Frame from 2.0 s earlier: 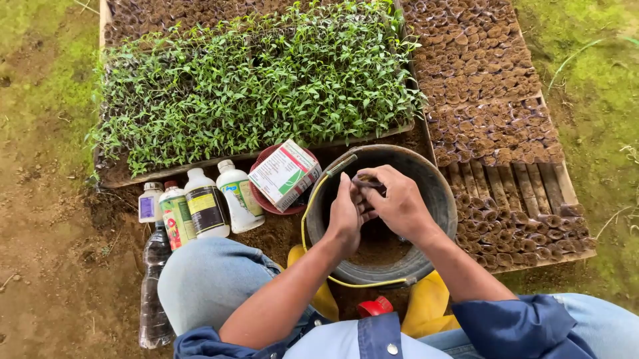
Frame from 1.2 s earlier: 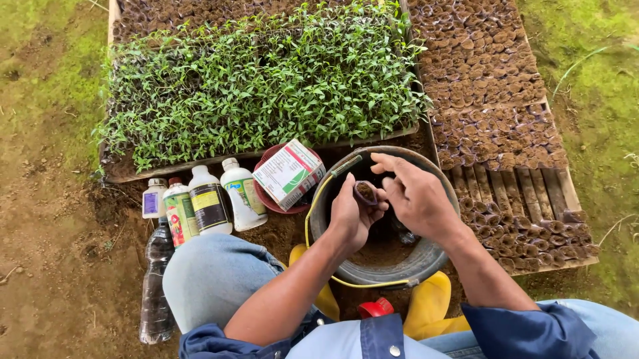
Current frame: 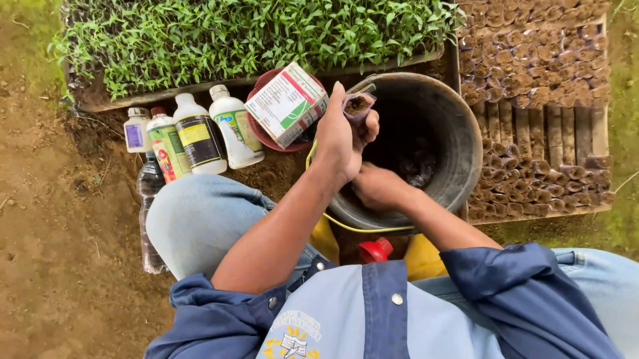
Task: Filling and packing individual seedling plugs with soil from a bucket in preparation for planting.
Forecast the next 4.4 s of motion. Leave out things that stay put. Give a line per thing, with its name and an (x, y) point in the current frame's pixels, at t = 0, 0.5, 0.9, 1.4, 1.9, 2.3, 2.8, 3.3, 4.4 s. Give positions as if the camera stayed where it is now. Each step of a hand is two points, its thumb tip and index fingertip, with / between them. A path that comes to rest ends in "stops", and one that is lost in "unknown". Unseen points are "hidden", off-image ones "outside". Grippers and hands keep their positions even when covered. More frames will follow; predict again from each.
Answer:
soil-filled plastic seedling plug: (357, 106) (358, 108) (364, 114) (363, 120) (385, 147) (392, 154) (394, 154) (394, 154) (374, 120)
left hand: (338, 84)/(370, 100) (341, 87)/(368, 102) (349, 94)/(373, 107) (350, 96)/(374, 110) (368, 119)/(396, 141) (377, 125)/(403, 149) (383, 125)/(404, 151) (385, 129)/(402, 151) (354, 91)/(380, 112)
right hand: (357, 187)/(351, 179) (362, 187)/(373, 178) (345, 196)/(356, 200) (375, 128)/(379, 146) (462, 70)/(452, 101) (441, 81)/(425, 114) (436, 87)/(422, 127) (429, 96)/(419, 136) (376, 136)/(365, 124)

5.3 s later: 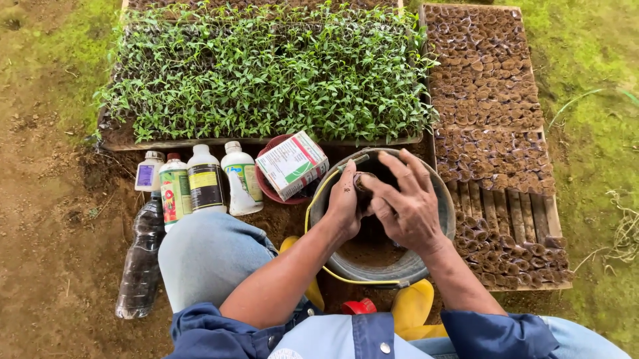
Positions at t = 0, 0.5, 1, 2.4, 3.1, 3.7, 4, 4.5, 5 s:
soil-filled plastic seedling plug: (362, 183) (362, 183) (361, 182) (358, 182) (365, 184) (382, 198) (484, 176) (516, 208) (526, 226)
left hand: (354, 161)/(367, 181) (347, 156)/(370, 176) (350, 159)/(367, 178) (345, 158)/(363, 175) (345, 163)/(376, 165) (361, 176)/(390, 185) (400, 197)/(386, 194) (393, 220)/(387, 216) (399, 219)/(391, 217)
right hand: (373, 196)/(361, 178) (381, 194)/(371, 172) (371, 201)/(363, 173) (366, 197)/(356, 174) (360, 195)/(367, 166) (379, 207)/(385, 186) (479, 185)/(475, 170) (511, 213)/(510, 207) (527, 231)/(521, 225)

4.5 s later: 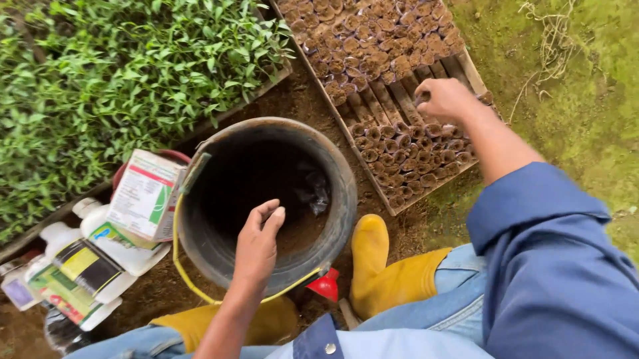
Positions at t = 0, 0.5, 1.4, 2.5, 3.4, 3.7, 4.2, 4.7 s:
soil-filled plastic seedling plug: (422, 99) (445, 107) (444, 121) (447, 123) hidden hidden hidden hidden
left hand: (280, 212)/(280, 202) (286, 207)/(285, 200) (289, 209)/(287, 203) (292, 206)/(290, 200) (294, 213)/(283, 197) (289, 224)/(275, 202) (205, 253)/(217, 266) (248, 229)/(231, 195)
right hand: (419, 108)/(417, 100) (448, 112)/(440, 107) (445, 108)/(453, 125) (451, 122)/(440, 115) (477, 106)/(482, 117) (472, 88)/(462, 58) (328, 165)/(338, 157) (331, 188)/(321, 187)

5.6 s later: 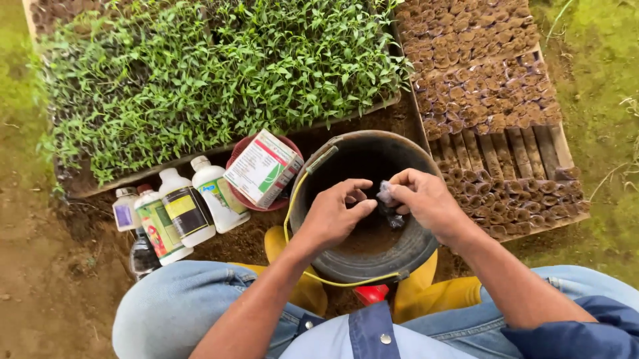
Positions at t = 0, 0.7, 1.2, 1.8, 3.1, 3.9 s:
small crumpled plastic seedling bag: (387, 194) (383, 193) (391, 180) stops
left hand: (374, 204)/(371, 185) (374, 200)/(377, 201) (384, 178)/(385, 177) (384, 174)/(384, 173) (382, 176)/(386, 175) (391, 187)/(388, 185)
right hand: (388, 188)/(387, 189) (389, 190)/(385, 191) (405, 171)/(398, 165) (411, 172)/(401, 175) (408, 176)/(404, 177) (407, 177)/(402, 180)

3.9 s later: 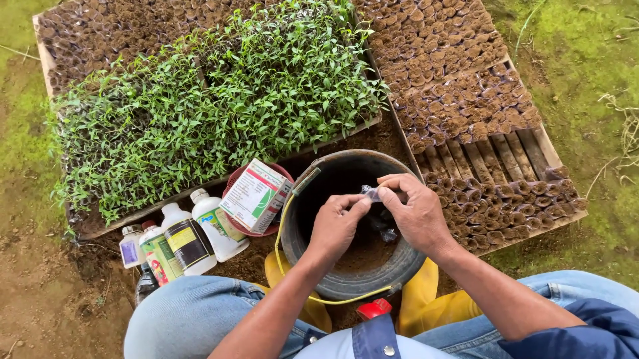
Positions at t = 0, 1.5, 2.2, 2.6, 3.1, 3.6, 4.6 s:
small crumpled plastic seedling bag: (371, 193) (365, 198) (335, 168) (307, 169) (308, 166) (306, 175) (354, 222)
left hand: (369, 200)/(368, 199) (361, 190)/(368, 190) (340, 179)/(336, 163) (314, 184)/(313, 162) (315, 182)/(313, 158) (317, 198)/(313, 171) (357, 238)/(351, 232)
right hand: (382, 189)/(379, 192) (375, 187)/(372, 190) (359, 211)/(359, 196) (349, 215)/(348, 210) (349, 235)/(350, 232) (334, 221)/(336, 235) (369, 163)/(357, 185)

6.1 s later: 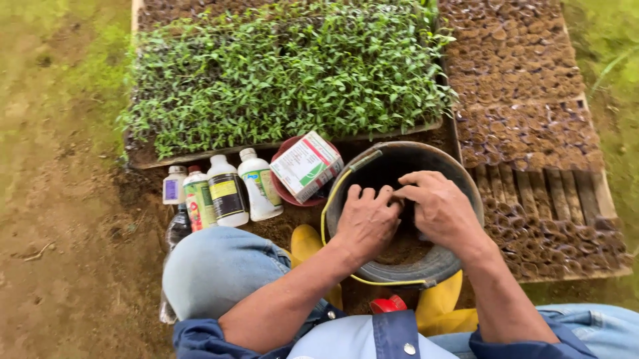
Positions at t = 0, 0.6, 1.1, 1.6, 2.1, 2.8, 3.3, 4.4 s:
small crumpled plastic seedling bag: (397, 198) hidden hidden hidden hidden (409, 153) (386, 165) (329, 183)
left hand: (397, 219)/(392, 210) (393, 210)/(389, 200) (394, 209)/(390, 197) (558, 349)/(536, 295) (620, 342)/(611, 270) (414, 178)/(410, 153) (387, 184)/(387, 165) (332, 201)/(331, 180)
right hand: (420, 198)/(401, 199) (378, 232)/(374, 216) (378, 255)/(377, 240) (377, 259)/(381, 248) (374, 261)/(379, 250) (381, 257)/(381, 255) (382, 232)/(381, 229) (390, 197)/(386, 208)

